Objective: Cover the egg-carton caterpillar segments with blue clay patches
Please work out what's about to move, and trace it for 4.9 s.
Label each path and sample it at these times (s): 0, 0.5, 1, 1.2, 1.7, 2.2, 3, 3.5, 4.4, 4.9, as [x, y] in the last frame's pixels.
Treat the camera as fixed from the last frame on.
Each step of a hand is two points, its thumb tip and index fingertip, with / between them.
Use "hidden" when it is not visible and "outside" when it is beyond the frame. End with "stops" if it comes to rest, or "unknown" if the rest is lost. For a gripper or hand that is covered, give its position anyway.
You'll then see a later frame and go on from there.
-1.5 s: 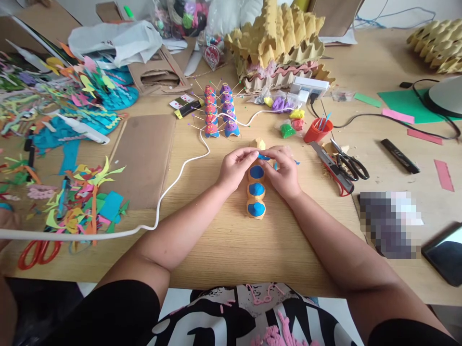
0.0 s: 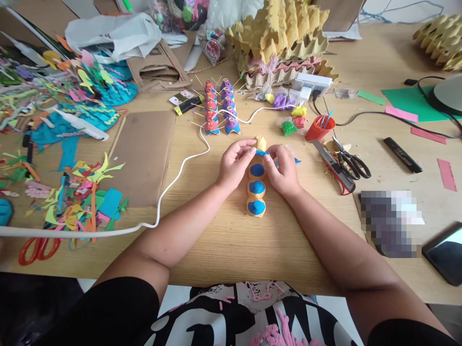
right hand: [264, 155]/[265, 159] [268, 153]/[269, 163] [270, 152]/[269, 161] [268, 153]/[266, 161] [267, 150]/[268, 157] [263, 152]/[264, 155] [267, 154]/[261, 150] [273, 154]/[266, 143] [271, 158]/[259, 152] [270, 159]/[259, 153]

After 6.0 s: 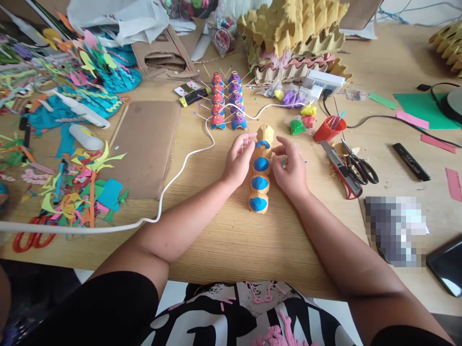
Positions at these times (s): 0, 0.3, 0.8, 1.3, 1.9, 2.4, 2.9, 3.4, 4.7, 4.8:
yellow egg-carton caterpillar with blue patches: [261, 169] [260, 168] [270, 171] [276, 171] [268, 172] [266, 173] stops
piece of blue clay: [263, 144] [262, 143] [273, 146] [278, 146] [273, 149] [272, 151] stops
left hand: [253, 139]/[255, 135] [250, 136]/[253, 135] [260, 152]/[264, 138] [263, 135]/[262, 144] [267, 139]/[270, 153] [267, 142]/[271, 153] [265, 139]/[272, 155] [264, 136]/[272, 153] [268, 144]/[268, 153] [268, 144]/[270, 154]
right hand: [275, 157]/[273, 138] [272, 151]/[277, 136] [281, 145]/[283, 138] [287, 146]/[288, 148] [283, 146]/[282, 147] [280, 148]/[271, 152] [279, 150]/[271, 155] stops

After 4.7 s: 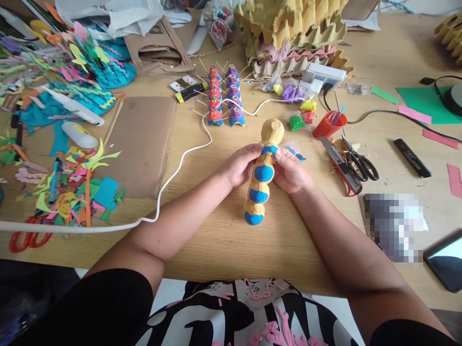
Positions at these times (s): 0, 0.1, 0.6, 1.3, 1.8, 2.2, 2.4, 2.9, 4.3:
left hand: [266, 140]/[266, 150] [266, 140]/[268, 150] [267, 140]/[268, 151] [261, 130]/[270, 149] [269, 137]/[271, 150] [269, 140]/[268, 151] [268, 136]/[268, 150] [265, 132]/[271, 149] [270, 142]/[269, 151]

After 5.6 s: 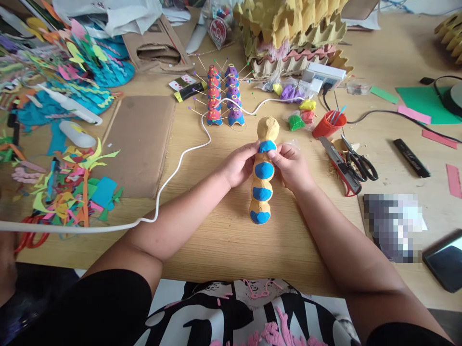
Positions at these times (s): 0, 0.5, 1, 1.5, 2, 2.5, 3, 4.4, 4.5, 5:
left hand: [259, 130]/[266, 146] [269, 140]/[266, 147] [267, 138]/[264, 148] [272, 143]/[264, 151] [262, 132]/[265, 147] [264, 135]/[264, 150] [258, 129]/[264, 149] [270, 142]/[267, 146] stops

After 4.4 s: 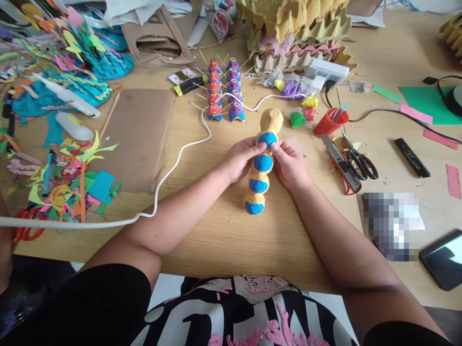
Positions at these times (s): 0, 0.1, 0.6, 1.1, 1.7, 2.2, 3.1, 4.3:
left hand: [271, 138]/[268, 142] [268, 136]/[267, 141] [269, 135]/[267, 140] [266, 131]/[267, 139] [262, 128]/[268, 140] [264, 135]/[267, 142] [264, 144]/[266, 143] [262, 138]/[264, 146]

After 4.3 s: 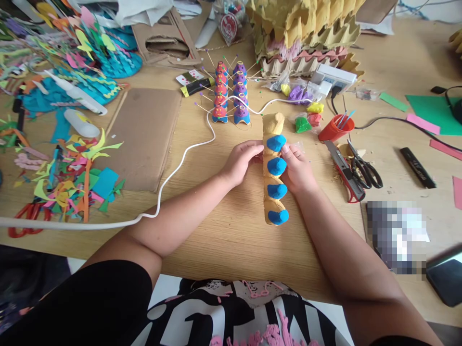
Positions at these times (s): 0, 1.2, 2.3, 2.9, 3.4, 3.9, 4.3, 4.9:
left hand: [267, 143]/[268, 150] [267, 144]/[267, 150] [271, 138]/[269, 149] [268, 136]/[272, 146] [270, 133]/[270, 150] [269, 134]/[273, 150] [268, 131]/[272, 150] [271, 135]/[271, 149]
right hand: [284, 142]/[277, 152] [281, 144]/[277, 152] [280, 145]/[275, 153] [279, 151]/[277, 151] stops

